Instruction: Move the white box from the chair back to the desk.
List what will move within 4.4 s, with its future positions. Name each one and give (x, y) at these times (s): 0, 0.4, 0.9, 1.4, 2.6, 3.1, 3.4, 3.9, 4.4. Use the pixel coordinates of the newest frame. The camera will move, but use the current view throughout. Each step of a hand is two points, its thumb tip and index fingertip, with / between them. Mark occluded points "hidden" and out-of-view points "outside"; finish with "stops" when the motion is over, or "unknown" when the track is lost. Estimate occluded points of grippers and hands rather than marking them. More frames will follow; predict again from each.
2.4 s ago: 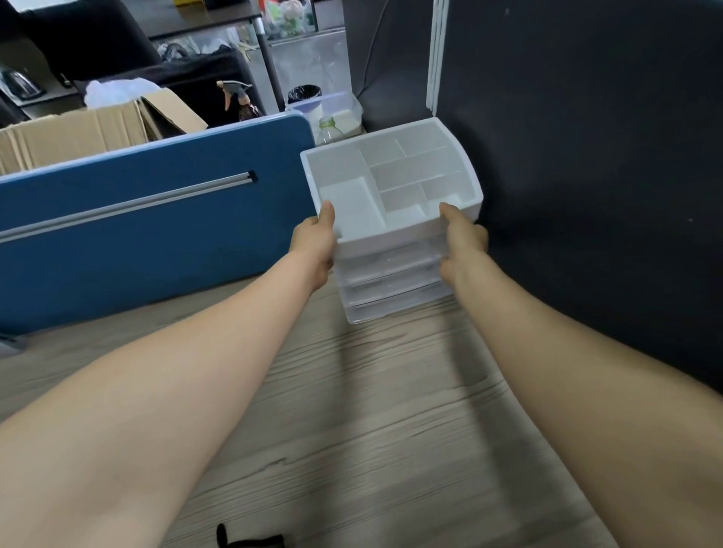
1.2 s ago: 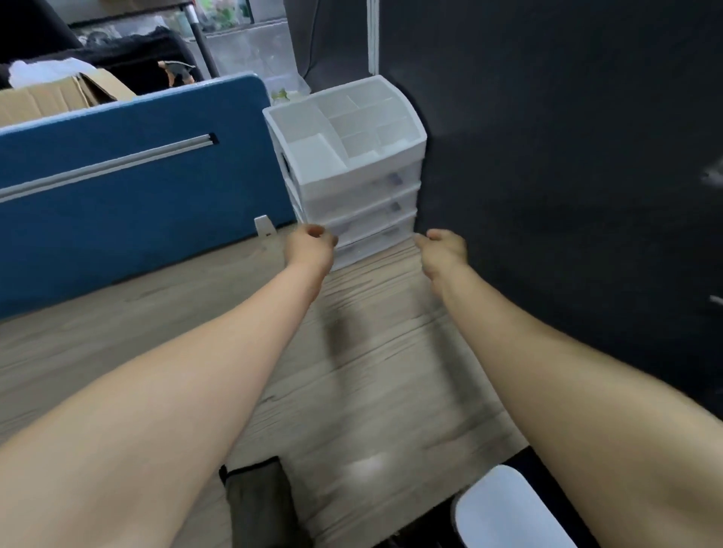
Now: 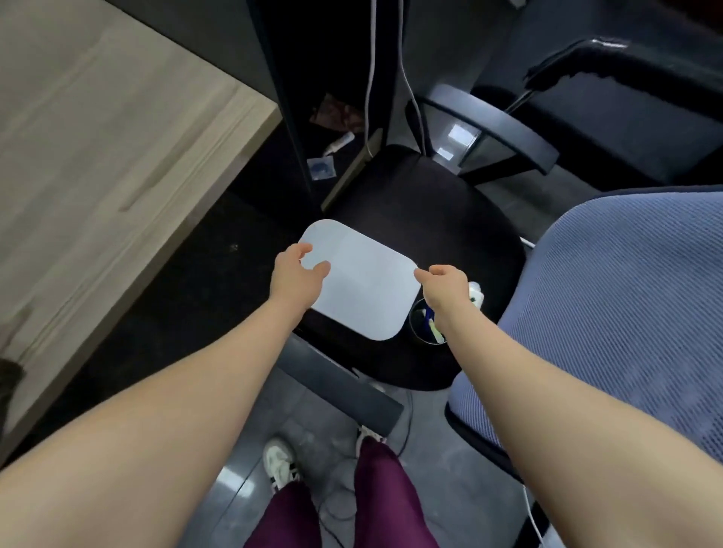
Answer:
white lidded box: (359, 278) (353, 282) (349, 288) (352, 250) outside outside outside outside outside
left hand: (324, 258)/(307, 241) (315, 263)/(292, 250) (310, 259)/(296, 268) (299, 235)/(286, 248) outside outside outside outside outside
right hand: (419, 275)/(437, 277) (406, 269)/(416, 274) (391, 266)/(412, 270) (393, 217)/(419, 224) outside outside outside outside outside

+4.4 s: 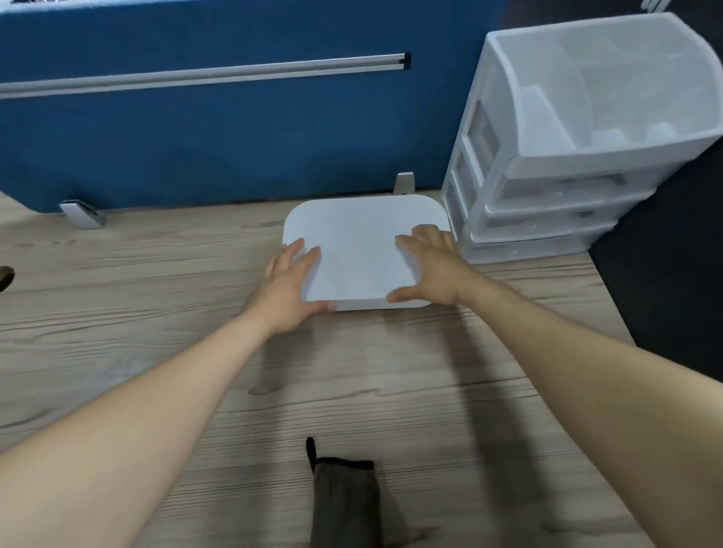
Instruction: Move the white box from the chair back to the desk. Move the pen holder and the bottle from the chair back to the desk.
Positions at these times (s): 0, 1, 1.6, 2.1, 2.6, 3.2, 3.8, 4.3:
white lidded box: (365, 251) (381, 219) (389, 222) stops
left hand: (333, 301)/(314, 246) (351, 263)/(353, 226) (484, 435)/(487, 390) outside outside outside outside outside
right hand: (386, 296)/(397, 232) (444, 257)/(427, 230) (550, 483)/(566, 435) outside outside outside outside outside

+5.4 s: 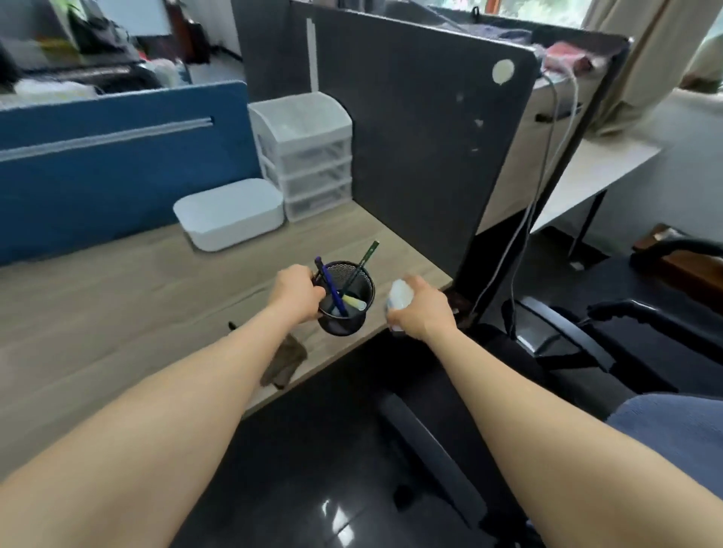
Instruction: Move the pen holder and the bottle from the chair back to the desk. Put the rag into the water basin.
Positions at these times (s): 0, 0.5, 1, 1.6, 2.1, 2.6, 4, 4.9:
black mesh pen holder with pens: (343, 298) (134, 298) (79, 269) (114, 246) (123, 245) (124, 243) (132, 234) (132, 234)
small white bottle: (399, 303) (192, 283) (137, 243) (140, 215) (151, 228) (149, 226) (158, 224) (158, 224)
dark olive rag: (284, 360) (284, 360) (284, 360) (284, 360) (284, 360) (284, 360) (284, 360) (233, 370)
left hand: (315, 288)/(315, 293) (83, 294)/(78, 296) (26, 264)/(34, 269) (80, 238)/(86, 241) (88, 227)/(92, 238) (99, 239)/(104, 229) (157, 285)/(151, 280) (149, 433)/(147, 411)
right hand: (388, 313)/(403, 279) (179, 290)/(201, 251) (129, 253)/(139, 225) (132, 224)/(147, 204) (144, 242)/(164, 217) (159, 219)/(151, 214) (214, 276)/(212, 264) (228, 387)/(214, 357)

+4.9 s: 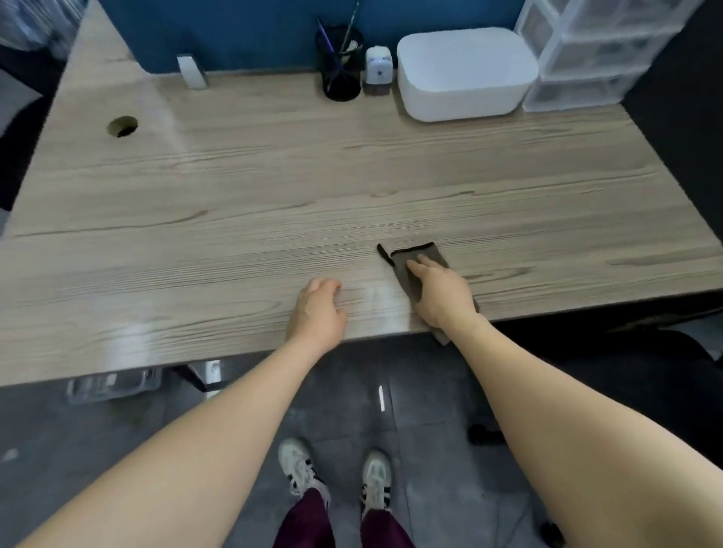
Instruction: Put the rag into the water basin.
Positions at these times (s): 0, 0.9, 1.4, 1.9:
dark olive rag: (423, 277) (6, 466) outside (58, 396)
left hand: (338, 305)/(336, 281) outside outside (6, 434)/(12, 414)
right hand: (420, 295)/(410, 254) (14, 451)/outside outside (73, 392)/(64, 386)

